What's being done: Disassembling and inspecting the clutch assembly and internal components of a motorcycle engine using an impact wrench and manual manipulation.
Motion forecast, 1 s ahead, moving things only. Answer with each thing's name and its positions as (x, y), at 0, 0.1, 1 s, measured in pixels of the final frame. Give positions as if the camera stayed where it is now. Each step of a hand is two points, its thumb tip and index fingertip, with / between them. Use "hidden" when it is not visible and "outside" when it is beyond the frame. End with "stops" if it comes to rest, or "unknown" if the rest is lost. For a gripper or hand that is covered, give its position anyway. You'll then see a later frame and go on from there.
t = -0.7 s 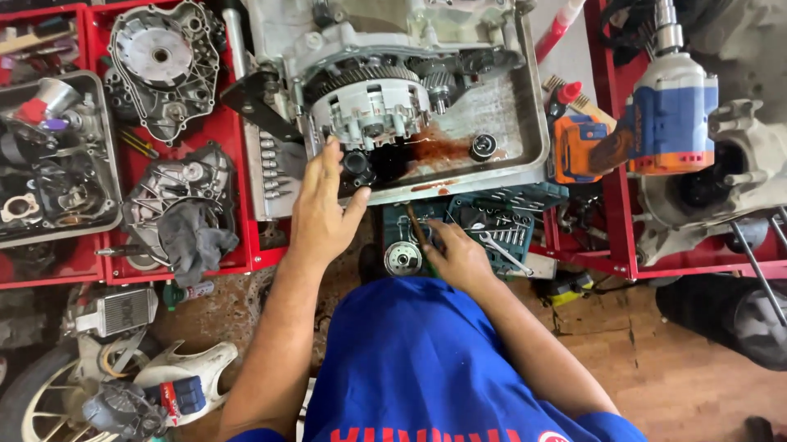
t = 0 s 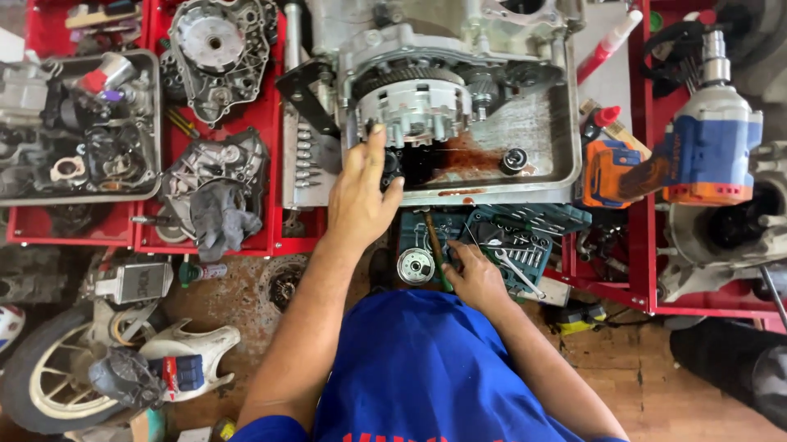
left hand: (404, 182)/(382, 126) (411, 181)/(390, 124) (366, 122)/(404, 104)
right hand: (444, 269)/(449, 243) (441, 270)/(445, 243) (388, 146)/(437, 120)

